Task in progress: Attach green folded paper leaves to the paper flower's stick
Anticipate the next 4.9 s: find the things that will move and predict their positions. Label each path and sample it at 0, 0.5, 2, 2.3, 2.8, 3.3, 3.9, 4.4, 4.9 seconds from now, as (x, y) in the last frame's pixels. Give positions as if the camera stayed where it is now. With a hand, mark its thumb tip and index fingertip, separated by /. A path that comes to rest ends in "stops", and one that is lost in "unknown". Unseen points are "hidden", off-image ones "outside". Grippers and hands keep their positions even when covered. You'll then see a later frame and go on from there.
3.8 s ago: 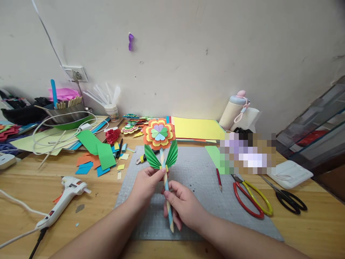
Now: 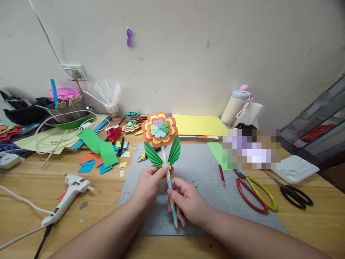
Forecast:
left hand: (169, 166)/(171, 169) (167, 162)/(170, 165) (158, 162)/(165, 164) (159, 165)/(165, 164) (165, 164)/(167, 169) stops
right hand: (166, 189)/(167, 193) (167, 188)/(168, 191) (172, 183)/(168, 189) (172, 183)/(169, 188) (167, 190)/(168, 193) stops

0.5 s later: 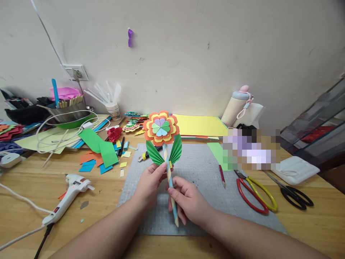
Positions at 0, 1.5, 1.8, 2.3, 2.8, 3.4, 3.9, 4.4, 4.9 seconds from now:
left hand: (167, 162)/(170, 165) (158, 162)/(165, 164) (160, 165)/(166, 165) (165, 164)/(167, 169) stops
right hand: (167, 188)/(168, 191) (172, 183)/(169, 189) (173, 183)/(170, 188) (167, 190)/(168, 193) (167, 189)/(168, 192) stops

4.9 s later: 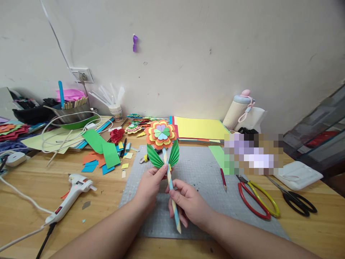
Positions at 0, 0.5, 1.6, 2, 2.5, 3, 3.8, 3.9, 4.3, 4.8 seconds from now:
paper flower with stick and green leaves: (164, 151) (165, 151) (164, 151) (164, 151) (167, 150) (165, 151) (163, 151) (163, 151) (172, 147) (177, 144)
left hand: (168, 164)/(171, 172) (163, 162)/(172, 167) (170, 165)/(171, 174) (170, 166)/(171, 173) (173, 169)/(175, 171) (169, 164)/(170, 173) (168, 165)/(167, 175) (168, 165)/(168, 175) (156, 161)/(160, 161) (148, 156)/(147, 150)
right hand: (169, 189)/(169, 193) (169, 189)/(168, 193) (168, 191)/(169, 194) (167, 191)/(169, 195) (171, 185)/(169, 191) (169, 188)/(168, 192) (167, 192)/(169, 195) (167, 191)/(169, 195) (176, 175)/(172, 181) (181, 167)/(179, 173)

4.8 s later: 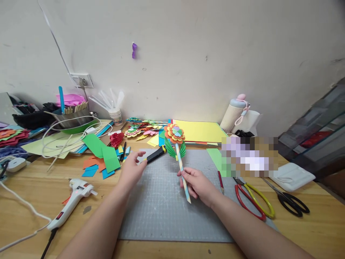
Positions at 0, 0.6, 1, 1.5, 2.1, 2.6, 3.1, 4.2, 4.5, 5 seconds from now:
paper flower with stick and green leaves: (176, 147) (177, 144) (167, 154) (156, 159) stops
black and yellow utility knife: (154, 155) (156, 153) (142, 146) (139, 144) (150, 139) stops
left hand: (148, 160)/(147, 153) (149, 161)/(148, 156) (140, 151)/(138, 148) (136, 150)/(135, 143) (131, 155)/(132, 150) (133, 156)/(134, 152) (133, 156)/(135, 152) (138, 159)/(139, 158) (139, 160)/(139, 163) (141, 161)/(140, 166)
right hand: (181, 170)/(179, 176) (182, 169)/(180, 176) (177, 182)/(180, 189) (171, 182)/(174, 189) (165, 181)/(169, 183) (160, 175)/(157, 169) (162, 174)/(157, 170) (162, 178)/(157, 169) stops

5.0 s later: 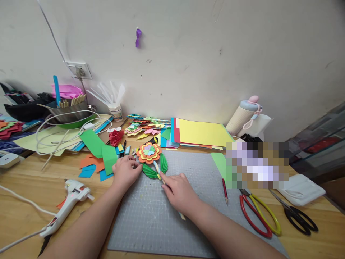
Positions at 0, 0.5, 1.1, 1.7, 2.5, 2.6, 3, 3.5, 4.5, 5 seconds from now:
left hand: (141, 164)/(140, 169) (140, 165)/(139, 170) (140, 165)/(139, 171) (153, 172)/(158, 169) (157, 175)/(161, 173) (157, 175)/(160, 172) (152, 171)/(150, 177) (151, 183)/(162, 173) (153, 176)/(161, 171) (153, 178)/(163, 172)
right hand: (164, 186)/(158, 174) (164, 186)/(158, 175) (164, 185)/(158, 174) (164, 182)/(159, 173) (168, 175)/(163, 166) (168, 175)/(163, 166) (172, 176)/(168, 166) (174, 179)/(168, 168) (185, 152)/(185, 143) (199, 137)/(194, 132)

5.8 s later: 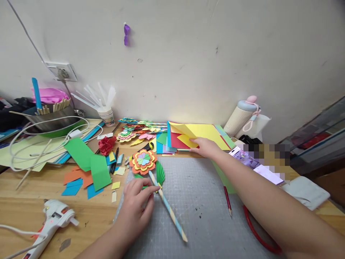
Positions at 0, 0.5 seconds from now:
right hand: (190, 147)/(190, 139) (197, 141)/(190, 140)

